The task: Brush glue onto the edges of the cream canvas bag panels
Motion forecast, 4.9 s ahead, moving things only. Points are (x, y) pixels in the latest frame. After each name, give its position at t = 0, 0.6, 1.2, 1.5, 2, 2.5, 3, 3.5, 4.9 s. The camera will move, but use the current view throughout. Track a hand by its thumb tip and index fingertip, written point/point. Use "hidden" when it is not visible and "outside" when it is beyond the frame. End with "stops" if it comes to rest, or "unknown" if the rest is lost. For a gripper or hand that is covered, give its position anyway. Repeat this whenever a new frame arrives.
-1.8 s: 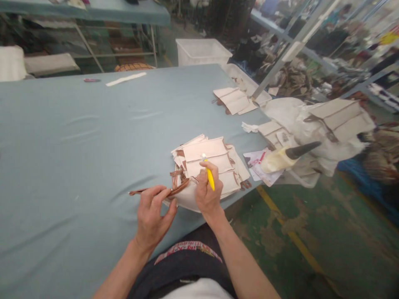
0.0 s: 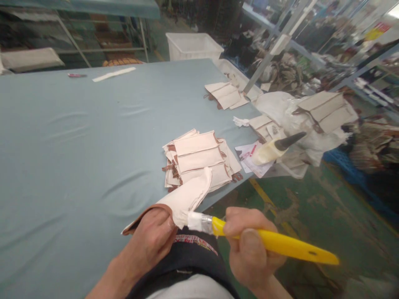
yellow-handled glue brush: (249, 215) (242, 223) (224, 196) (228, 198) (272, 190) (221, 161) (200, 168) (228, 189) (222, 151)
cream canvas bag with brown lining: (175, 203) (170, 189) (170, 189) (169, 186) (177, 193) (182, 205) (177, 195) (181, 194) (181, 185)
left hand: (169, 220)/(179, 231) (162, 207)/(176, 215) (161, 208)/(175, 215) (161, 207)/(173, 215) (168, 187)/(171, 188) (172, 193)/(165, 192) (170, 185)/(170, 180) (177, 186)/(173, 183) (173, 181)/(172, 175)

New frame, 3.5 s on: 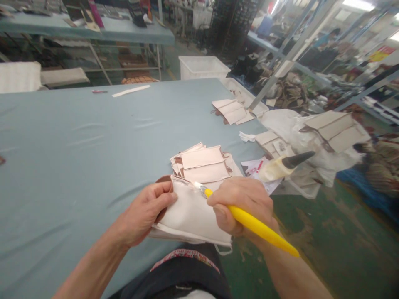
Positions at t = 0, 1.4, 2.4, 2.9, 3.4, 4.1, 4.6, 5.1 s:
yellow-handled glue brush: (240, 216) (231, 171) (242, 178) (264, 179) (214, 216) (186, 229) (206, 228) (207, 242)
cream canvas bag with brown lining: (190, 213) (190, 203) (206, 192) (199, 219) (183, 226) (189, 206) (187, 209) (181, 202)
left hand: (187, 205)/(182, 200) (183, 198)/(181, 191) (180, 198)/(186, 190) (182, 202)/(182, 216) (175, 198)/(181, 207) (168, 204)/(176, 206) (171, 196)/(180, 199) (171, 196)/(181, 196)
right hand: (207, 199)/(206, 209) (236, 163)/(227, 167) (236, 169)/(227, 170) (280, 177)/(252, 169) (208, 224)/(199, 217) (180, 245)/(170, 234) (202, 236)/(190, 223) (197, 240)/(185, 230)

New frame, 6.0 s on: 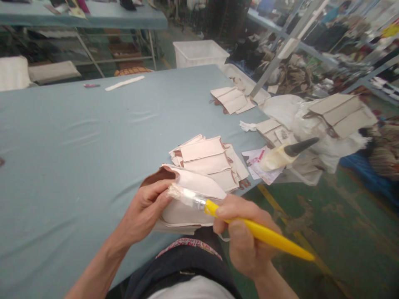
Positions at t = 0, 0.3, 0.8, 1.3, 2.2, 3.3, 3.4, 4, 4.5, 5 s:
yellow-handled glue brush: (237, 221) (229, 189) (217, 182) (232, 185) (217, 180) (207, 200) (221, 197) (206, 175) (218, 161) (215, 182)
cream canvas bag with brown lining: (187, 199) (197, 211) (191, 212) (189, 210) (188, 209) (186, 216) (187, 214) (185, 211) (193, 195) (190, 211)
left hand: (178, 190)/(188, 187) (182, 201)/(193, 199) (185, 202)/(189, 212) (180, 192)/(181, 202) (179, 191)/(186, 197) (186, 198)/(186, 195) (184, 195)/(186, 195) (187, 188)/(185, 194) (182, 204)/(190, 204) (177, 201)/(180, 209)
right hand: (227, 219)/(211, 218) (233, 173)/(219, 190) (220, 170)/(207, 180) (239, 173)/(225, 184) (216, 172)/(204, 178) (196, 200)/(190, 197) (204, 202)/(197, 197) (204, 173)/(197, 168) (217, 157)/(210, 156) (220, 169)/(211, 186)

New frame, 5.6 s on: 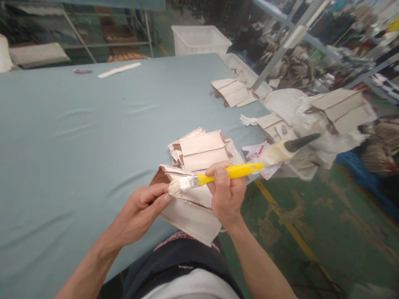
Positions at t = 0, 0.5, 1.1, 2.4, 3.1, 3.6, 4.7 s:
yellow-handled glue brush: (216, 177) (220, 243) (231, 204) (219, 202) (219, 161) (241, 163) (215, 218)
cream canvas bag with brown lining: (190, 205) (189, 206) (191, 213) (187, 201) (195, 187) (192, 185) (186, 182)
left hand: (177, 194)/(181, 205) (175, 192)/(181, 196) (178, 189)/(171, 205) (187, 189)/(184, 191) (175, 191)/(184, 193) (175, 195)/(180, 204) (174, 193)/(180, 203)
right hand: (220, 168)/(207, 179) (199, 247)/(188, 235) (218, 205)/(207, 206) (210, 192)/(199, 192) (217, 157)/(208, 157) (237, 155)/(224, 158) (203, 205)/(192, 206)

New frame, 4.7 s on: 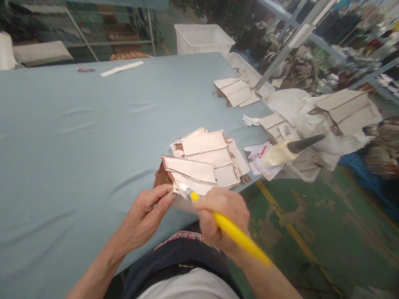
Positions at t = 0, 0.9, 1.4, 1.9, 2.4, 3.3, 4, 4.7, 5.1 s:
yellow-handled glue brush: (219, 220) (222, 189) (234, 191) (209, 176) (241, 181) (213, 200) (228, 199) (226, 198) (239, 202)
cream canvas bag with brown lining: (188, 183) (191, 187) (193, 191) (195, 195) (197, 199) (193, 195) (191, 196) (197, 199) (201, 198)
left hand: (176, 194)/(182, 203) (177, 197)/(185, 198) (179, 203)/(188, 202) (182, 206)/(190, 210) (172, 191)/(183, 195) (196, 191)/(197, 185) (184, 187)/(187, 187) (188, 188)/(189, 190) (192, 186)/(191, 187)
right hand: (207, 206)/(196, 207) (230, 184)/(213, 194) (229, 180)/(221, 196) (201, 165)/(199, 184) (241, 179)/(223, 184) (201, 193)/(192, 193) (215, 198)/(206, 193) (206, 203)/(201, 195) (221, 205)/(212, 199)

